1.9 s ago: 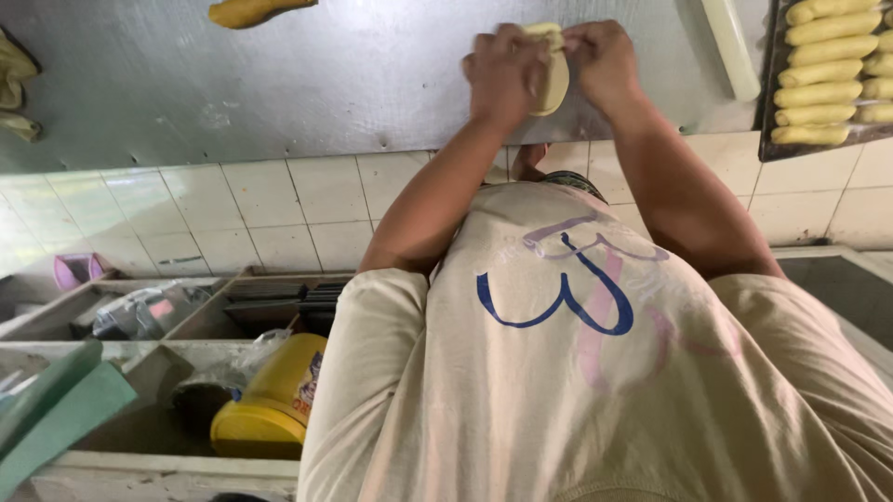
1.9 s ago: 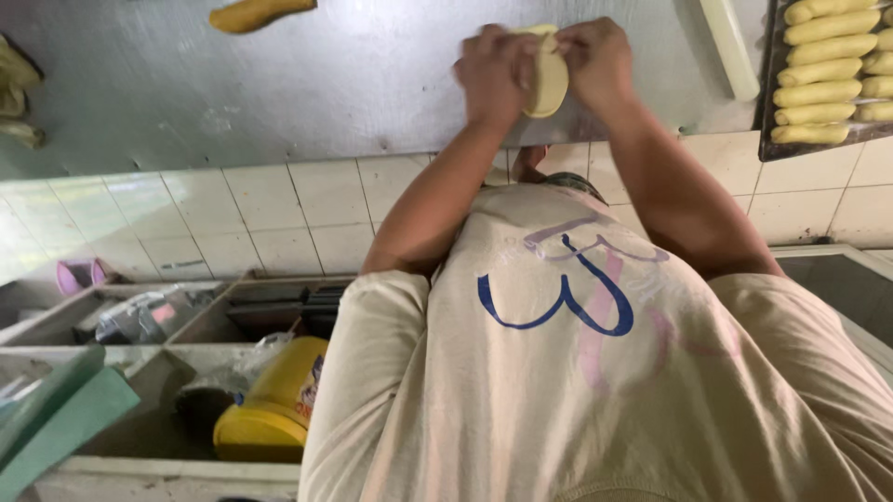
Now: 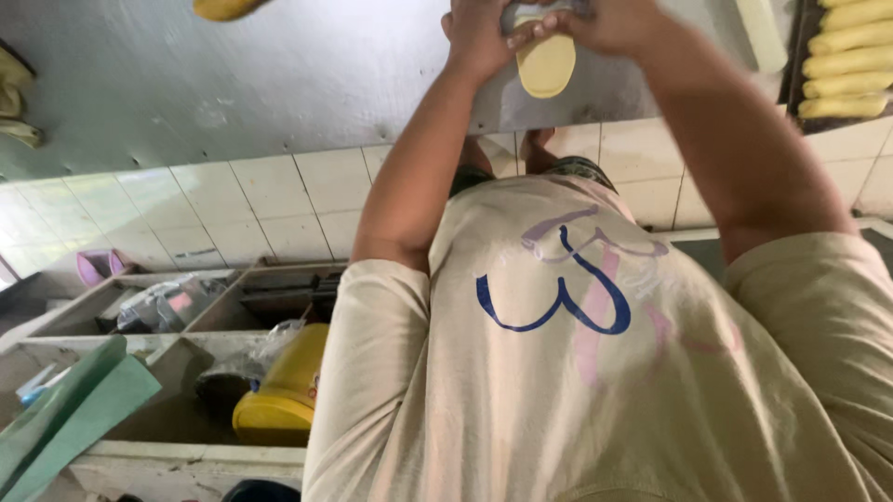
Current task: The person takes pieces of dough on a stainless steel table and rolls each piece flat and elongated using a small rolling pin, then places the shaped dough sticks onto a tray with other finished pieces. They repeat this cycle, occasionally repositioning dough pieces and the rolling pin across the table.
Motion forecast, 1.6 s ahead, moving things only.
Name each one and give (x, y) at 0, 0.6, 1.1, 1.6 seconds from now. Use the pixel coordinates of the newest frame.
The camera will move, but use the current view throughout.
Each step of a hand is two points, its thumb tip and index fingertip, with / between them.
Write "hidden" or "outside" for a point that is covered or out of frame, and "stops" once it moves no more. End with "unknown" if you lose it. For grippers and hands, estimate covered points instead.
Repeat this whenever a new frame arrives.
pale yellow dough piece: (544, 59) (520, 77) (509, 82) (528, 79)
left hand: (541, 22)/outside (509, 86)/(498, 65) (499, 97)/(487, 62) (502, 92)/(486, 45)
right hand: (543, 27)/(546, 6) (545, 88)/(542, 83) (525, 94)/(530, 62) (533, 111)/(539, 66)

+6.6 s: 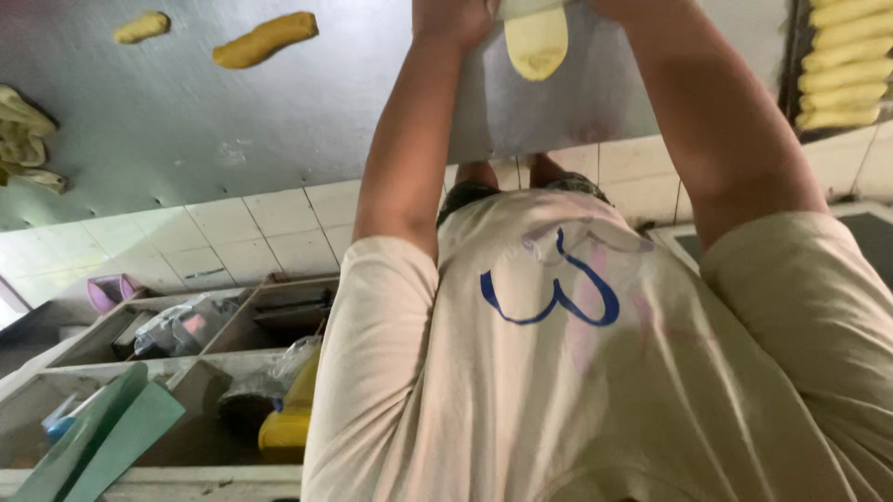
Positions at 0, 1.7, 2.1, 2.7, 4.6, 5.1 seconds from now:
pale yellow dough piece: (536, 42) (536, 42) (536, 42) (542, 66) (540, 69) (543, 74)
left hand: outside (392, 86)/(402, 61) (473, 58)/(486, 33) (528, 15)/outside (526, 38)/(524, 4) (533, 48)/(522, 34)

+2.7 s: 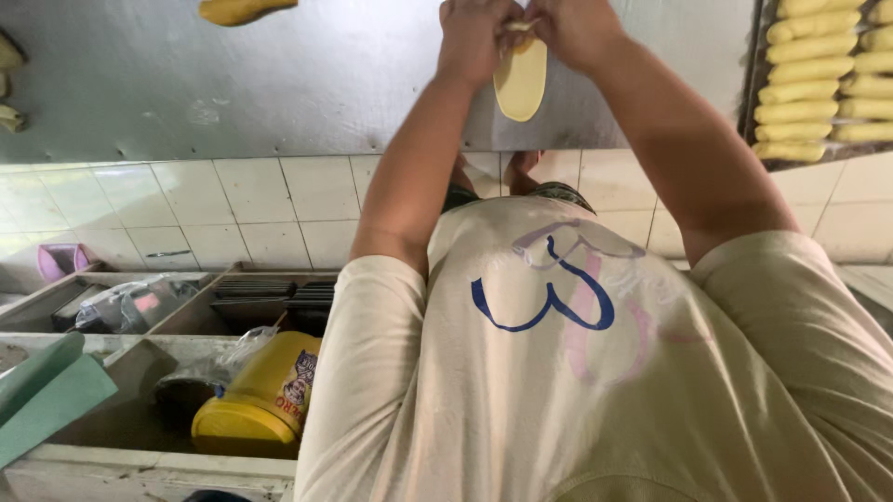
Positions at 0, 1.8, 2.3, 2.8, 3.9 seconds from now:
pale yellow dough piece: (520, 74) (518, 76) (521, 82) (518, 78) (509, 117)
left hand: (516, 31)/(518, 13) (513, 53)/(513, 20) (518, 63)/(509, 48) (501, 58)/(500, 43) (502, 121)/(498, 97)
right hand: (533, 25)/(529, 15) (535, 57)/(539, 33) (536, 72)/(545, 61) unknown

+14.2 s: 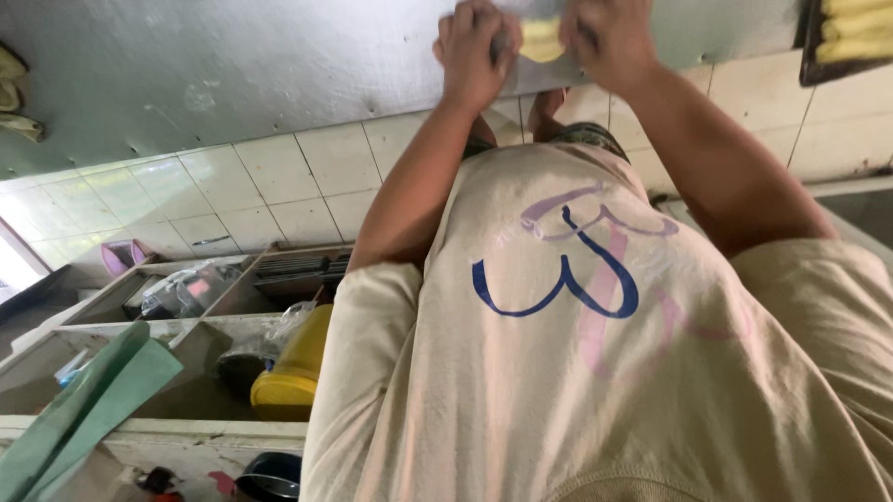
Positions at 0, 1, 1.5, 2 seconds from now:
pale yellow dough piece: (540, 39) (559, 53) (543, 17) hidden
left hand: (519, 43)/(515, 24) (522, 63)/(498, 18) (455, 45)/(439, 9) (451, 39)/(435, 2)
right hand: (576, 49)/(575, 42) (571, 100)/(573, 40) (524, 50)/outside (517, 5)/outside

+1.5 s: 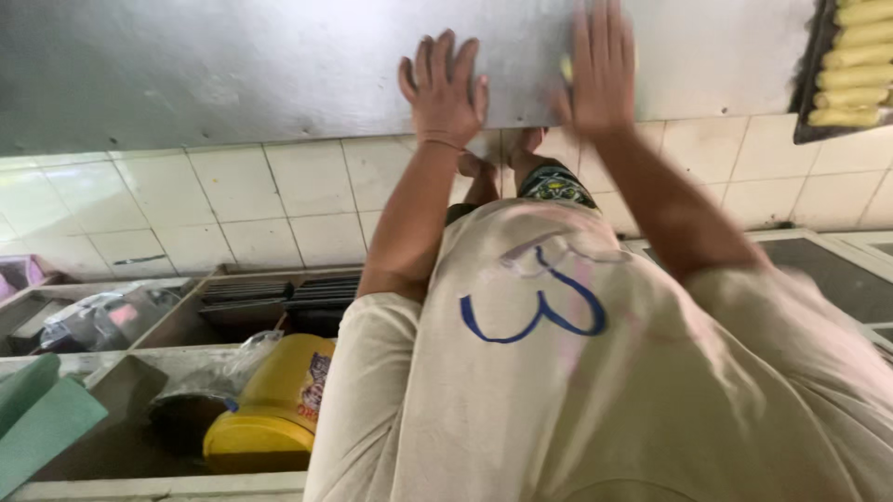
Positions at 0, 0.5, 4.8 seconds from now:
left hand: (481, 80)/(472, 45) (478, 74)/(468, 38) (535, 36)/(524, 8)
right hand: (548, 93)/(582, 37) (541, 53)/(570, 16) (627, 58)/(643, 40)

